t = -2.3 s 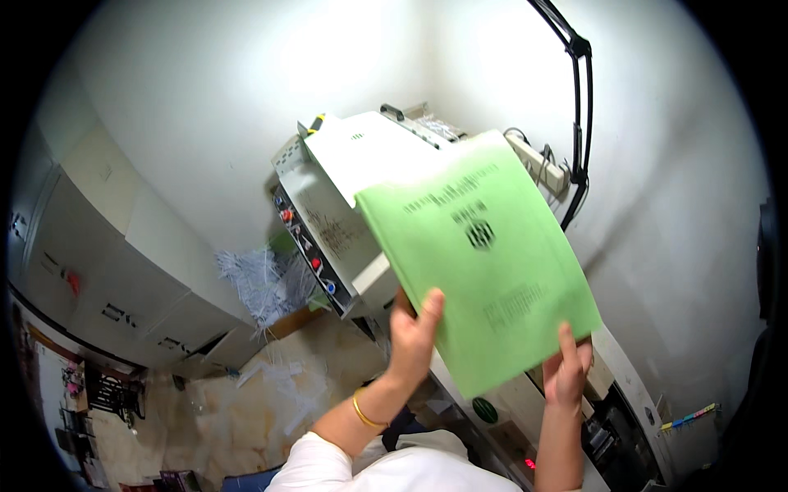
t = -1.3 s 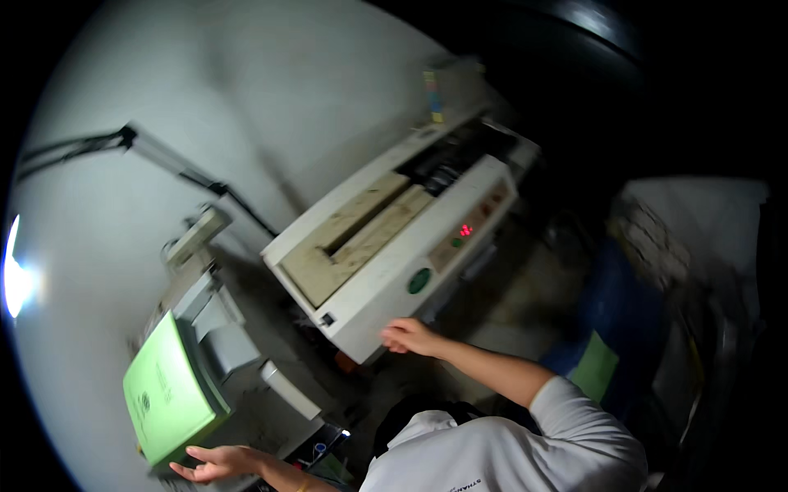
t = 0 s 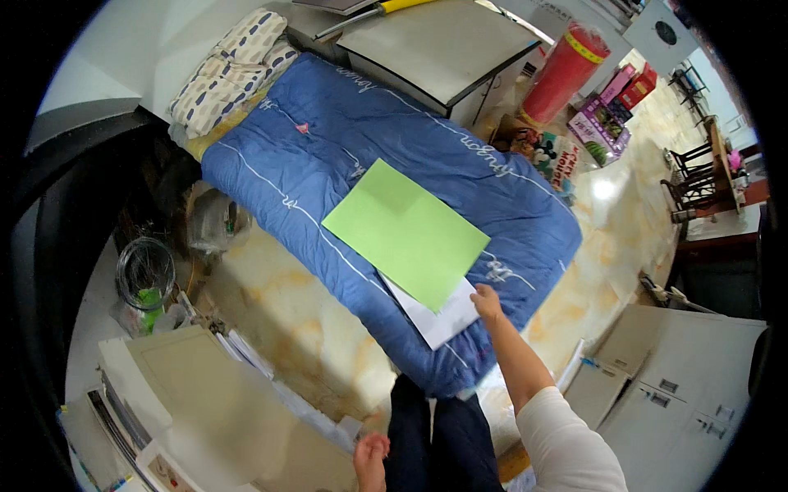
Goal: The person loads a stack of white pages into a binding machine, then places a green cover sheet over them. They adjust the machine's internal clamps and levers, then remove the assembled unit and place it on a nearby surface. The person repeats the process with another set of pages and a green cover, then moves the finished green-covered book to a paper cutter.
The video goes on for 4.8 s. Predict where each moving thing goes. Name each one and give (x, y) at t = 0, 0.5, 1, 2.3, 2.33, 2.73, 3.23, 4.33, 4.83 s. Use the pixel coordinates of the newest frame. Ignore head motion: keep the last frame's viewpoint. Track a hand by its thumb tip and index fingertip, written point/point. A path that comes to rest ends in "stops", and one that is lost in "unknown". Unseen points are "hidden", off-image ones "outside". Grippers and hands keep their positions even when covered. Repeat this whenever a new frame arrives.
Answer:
green cover sheet: (405, 232) (400, 229) (457, 348) outside outside outside outside (129, 480) (118, 414)
left hand: (379, 444)/(380, 438) (383, 435)/(387, 435) (435, 427)/(435, 408) unknown
right hand: (470, 296)/(476, 286) (454, 248)/(464, 243) (531, 378)/(531, 356) unknown

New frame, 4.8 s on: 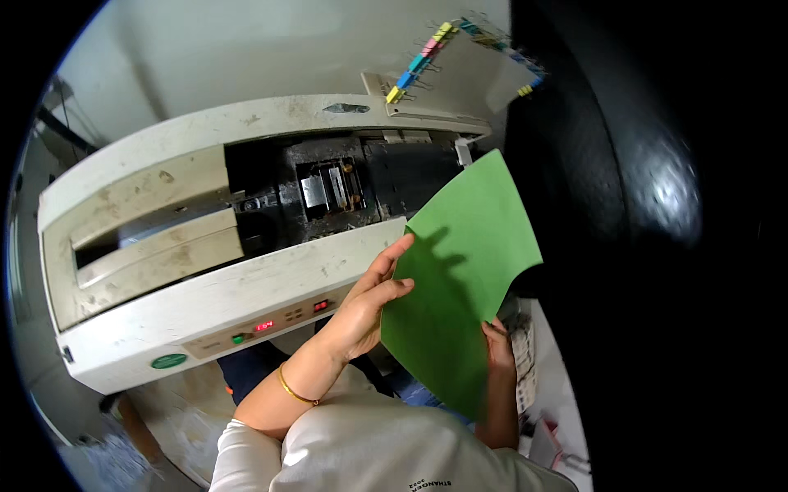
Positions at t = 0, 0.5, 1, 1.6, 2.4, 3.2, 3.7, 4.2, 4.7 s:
green cover sheet: (453, 283) (448, 221) (447, 188) (426, 186) (418, 187) (417, 180) (414, 191) stops
left hand: (406, 287)/(411, 241) (418, 241)/(411, 202) (440, 230)/(425, 198) (429, 245)/(420, 217) (417, 246)/(413, 217) stops
right hand: (483, 325)/(478, 309) (490, 245)/(479, 236) (487, 175)/(478, 166) (473, 182)/(471, 167) (466, 185)/(464, 174) (480, 195)/(479, 188) (477, 239)/(473, 243) stops

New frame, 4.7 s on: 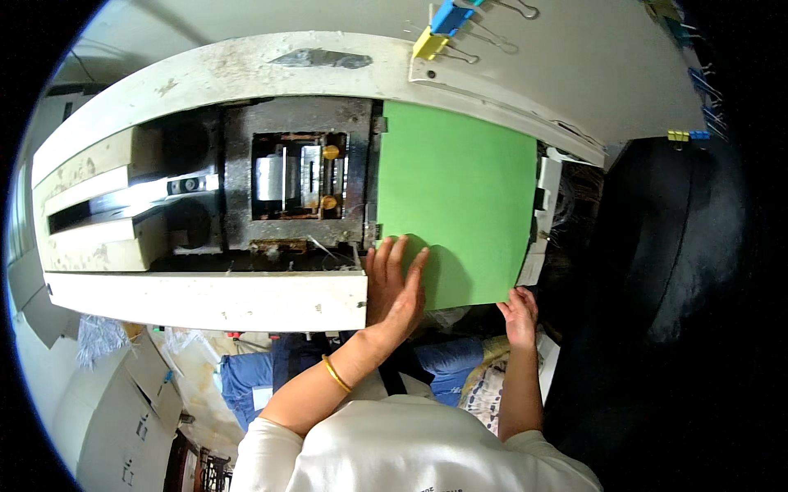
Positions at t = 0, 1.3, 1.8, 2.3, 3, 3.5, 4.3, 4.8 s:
stack of white pages: (262, 397) (262, 397) (262, 397) (262, 397) (262, 397) (279, 383) (273, 437) (178, 438)
left hand: (414, 287)/(423, 250) (410, 289)/(422, 252) (413, 291)/(425, 255) (383, 380)/(384, 368) (243, 408)/(245, 407) (219, 393)/(223, 391) (257, 435)/(268, 420) (122, 421)/(121, 406)
right hand: (514, 292)/(516, 289) (510, 294)/(513, 291) (511, 296)/(513, 296) (429, 365)/(429, 363) (253, 419)/(251, 414) (258, 383)/(253, 375) (250, 451)/(258, 448) (218, 459)/(234, 450)

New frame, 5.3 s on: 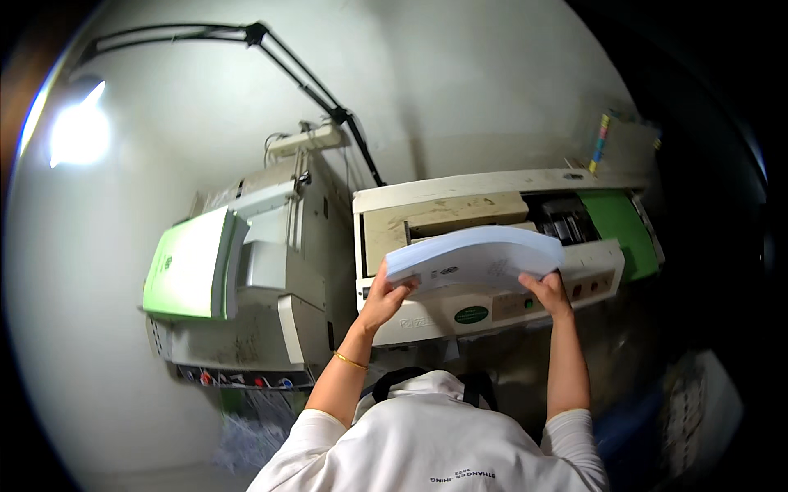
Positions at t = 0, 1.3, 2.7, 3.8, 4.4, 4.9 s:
stack of white pages: (474, 261) (456, 265) (457, 263) (487, 239) (478, 251) (467, 250)
left hand: (416, 284)/(408, 258) (394, 268)/(391, 261) (396, 270)/(389, 262) (478, 236)/(462, 222) (442, 266)/(438, 256) (452, 264)/(446, 247)
right hand: (523, 277)/(523, 259) (511, 255)/(516, 236) (515, 261)/(516, 234) (540, 249)/(538, 226) (510, 261)/(510, 235) (477, 252)/(466, 197)

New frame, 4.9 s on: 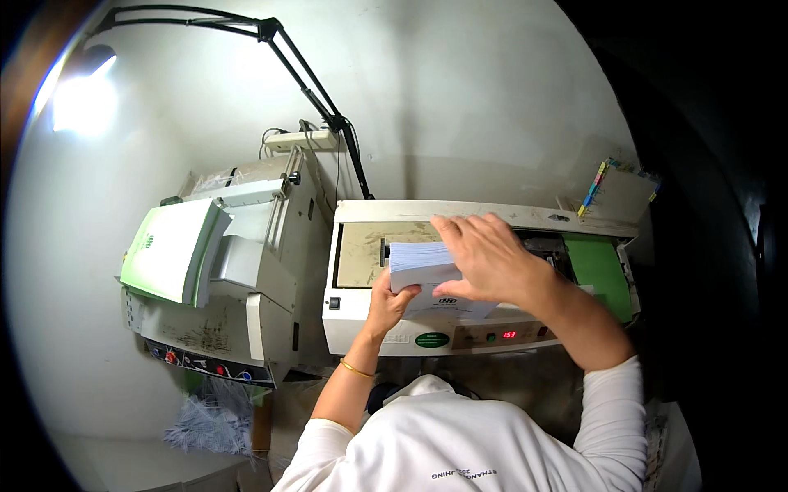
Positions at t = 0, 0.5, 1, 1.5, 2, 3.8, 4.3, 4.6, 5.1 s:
stack of white pages: (437, 277) (458, 277) (440, 281) (440, 280) (460, 214) (434, 245) (427, 241) stops
left hand: (419, 288)/(416, 271) (398, 309)/(389, 280) (372, 296)/(371, 286) (373, 293)/(374, 283) (406, 213)/(404, 213) (390, 267)/(383, 250) (352, 292)/(343, 276) (354, 325)/(343, 308) (354, 322)/(345, 309)
right hand: (442, 283)/(440, 229) (521, 265)/(524, 230) (496, 290)/(499, 275) (497, 287)/(496, 279) (512, 218)/(508, 210) (480, 247)/(478, 232) (444, 245)/(437, 233) stops

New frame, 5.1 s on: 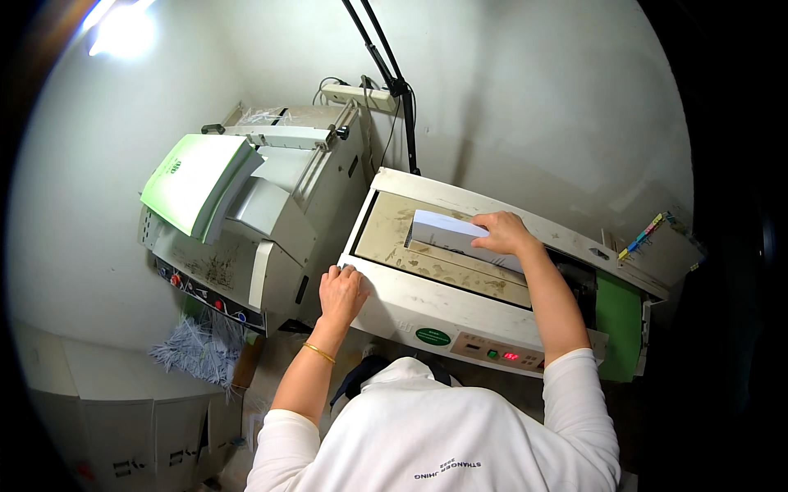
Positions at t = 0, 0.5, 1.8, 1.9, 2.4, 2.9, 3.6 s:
stack of white pages: (462, 237) (465, 241) (460, 239) (462, 238) (468, 238) (484, 246) (484, 246)
left hand: (365, 294)/(359, 279) (369, 297)/(362, 283) (370, 294)/(365, 287) (371, 300)/(364, 287) (361, 299)/(358, 271) (350, 295)/(353, 265) (343, 293)/(346, 272)
right hand: (475, 246)/(472, 228) (480, 245)/(477, 227) (480, 248)/(486, 231) (480, 249)/(486, 231) (507, 260)/(511, 236) (541, 366)/(566, 330) (538, 364)/(561, 330)

